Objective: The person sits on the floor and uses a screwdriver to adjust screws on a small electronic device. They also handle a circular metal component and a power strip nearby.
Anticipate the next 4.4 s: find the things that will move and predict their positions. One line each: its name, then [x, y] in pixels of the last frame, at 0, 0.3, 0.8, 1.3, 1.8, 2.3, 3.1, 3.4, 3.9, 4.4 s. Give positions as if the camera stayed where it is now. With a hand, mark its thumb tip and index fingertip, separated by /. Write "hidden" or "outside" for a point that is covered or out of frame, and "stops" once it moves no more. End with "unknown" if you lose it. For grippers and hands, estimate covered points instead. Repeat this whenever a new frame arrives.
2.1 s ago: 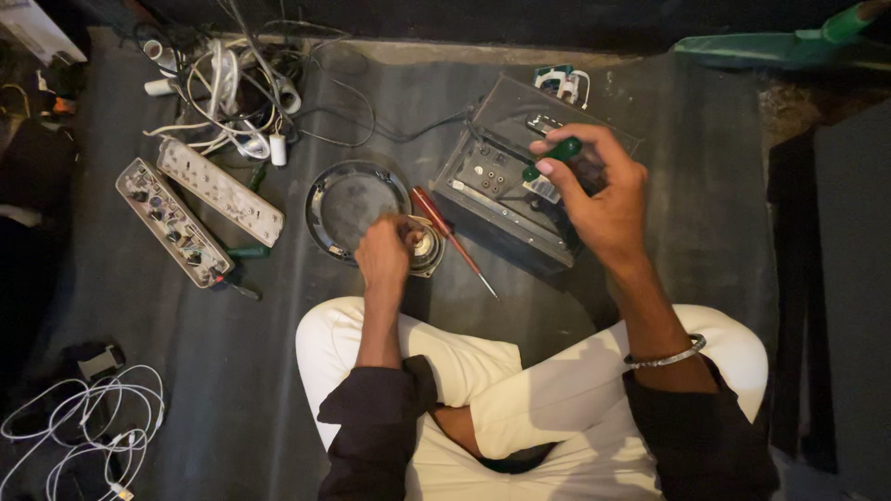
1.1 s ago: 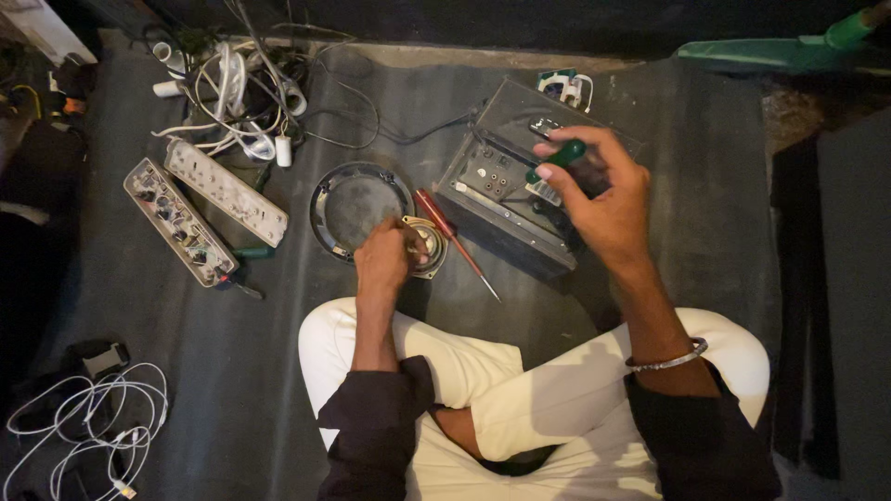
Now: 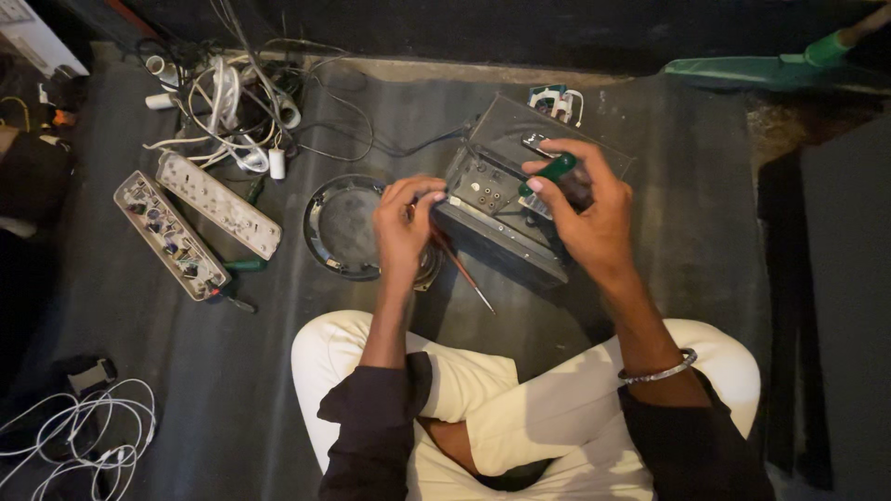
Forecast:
green-handled screwdriver: [546, 175] [548, 177] [526, 174] [475, 161] [475, 162] [471, 162] [459, 172] [460, 166] [456, 175] [456, 180]
right hand: [533, 181]/[546, 145] [535, 182]/[549, 146] [519, 179]/[541, 134] [467, 166]/[474, 128] [472, 170]/[474, 127] [468, 176]/[465, 123] [465, 174]/[460, 142] [454, 176]/[467, 149] [461, 173]/[464, 158] [451, 186]/[456, 170]

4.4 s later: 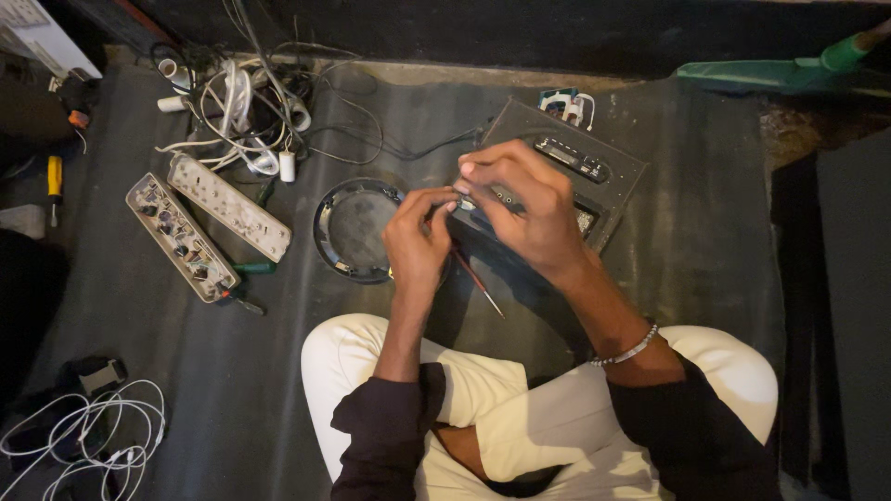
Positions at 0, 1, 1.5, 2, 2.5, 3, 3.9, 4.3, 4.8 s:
green-handled screwdriver: [469, 182] [467, 178] [467, 175] [465, 175] [466, 172] [460, 182] [460, 180] [460, 174] [466, 161]
left hand: [446, 204]/[449, 193] [436, 221]/[449, 194] stops
right hand: [464, 188]/[469, 172] [474, 172]/[477, 152] [467, 176]/[477, 162] [475, 171]/[466, 146] [465, 175]/[473, 156] [466, 181]/[446, 146] [467, 177]/[452, 147] [458, 178]/[457, 152] [474, 161]/[465, 135]

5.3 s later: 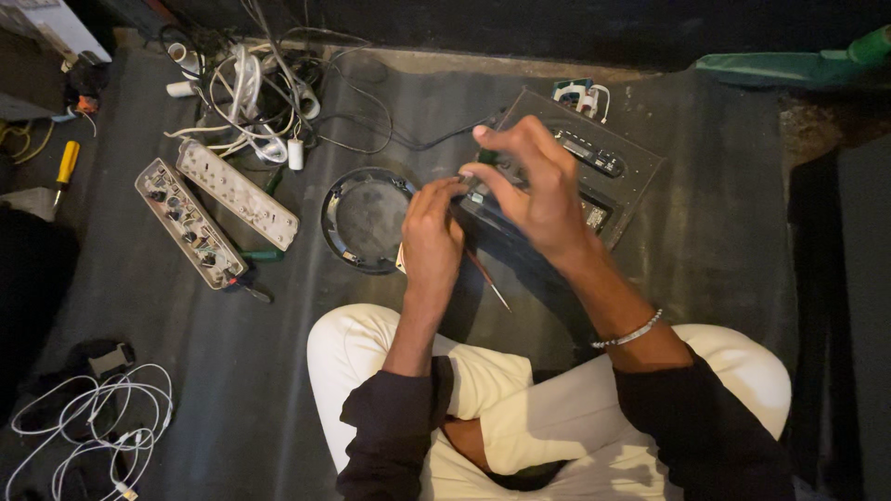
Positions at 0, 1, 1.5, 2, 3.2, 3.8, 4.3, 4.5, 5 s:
green-handled screwdriver: [484, 160] [476, 164] [485, 159] [479, 159] [466, 168] [469, 167] [475, 165] [477, 165] [483, 159]
left hand: [445, 216]/[460, 187] [444, 215]/[459, 187] [446, 219]/[460, 188] [443, 218]/[460, 189] [447, 218]/[462, 189] [447, 215]/[461, 187] [448, 215]/[462, 188] [447, 217]/[462, 188] [417, 215]/[422, 204]
right hand: [469, 171]/[480, 131] [467, 173]/[469, 140] [487, 160]/[481, 129] [484, 171]/[476, 132] [469, 186]/[458, 138] [471, 183]/[463, 137] [472, 180]/[473, 130] [473, 182]/[474, 134] [477, 177]/[486, 128]

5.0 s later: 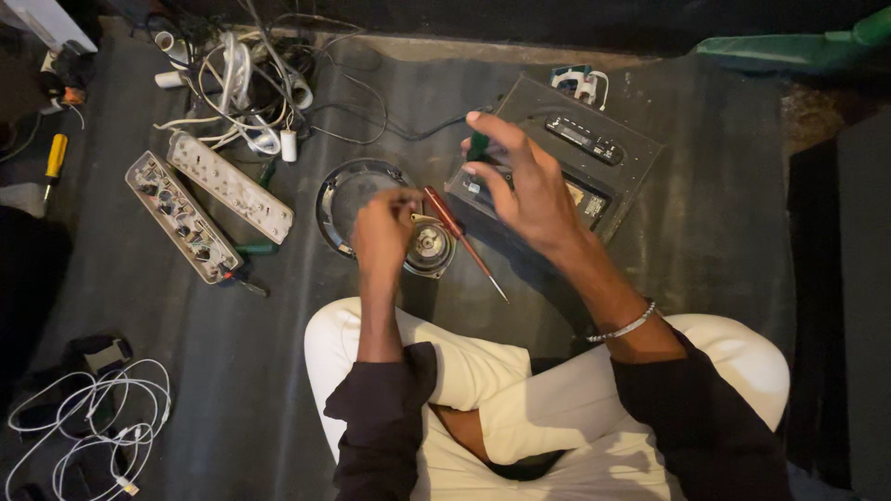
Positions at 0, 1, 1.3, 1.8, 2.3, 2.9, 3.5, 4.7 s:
green-handled screwdriver: [476, 150] [493, 137] [504, 126] [533, 109] [548, 105] [565, 95] [582, 87] [537, 106]
left hand: [411, 208]/[416, 197] [431, 243]/[432, 242] [437, 227]/[435, 220] [446, 199]/[446, 185] [487, 196]/[488, 182] [496, 156]/[499, 142] [501, 138]/[501, 127] [473, 142]/[472, 134]
right hand: [470, 169]/[478, 119] [481, 158]/[501, 92] [492, 148]/[516, 80] [514, 129]/[550, 60] [531, 125]/[560, 56] [550, 112]/[582, 53] [565, 105]/[600, 35] [531, 113]/[562, 66]

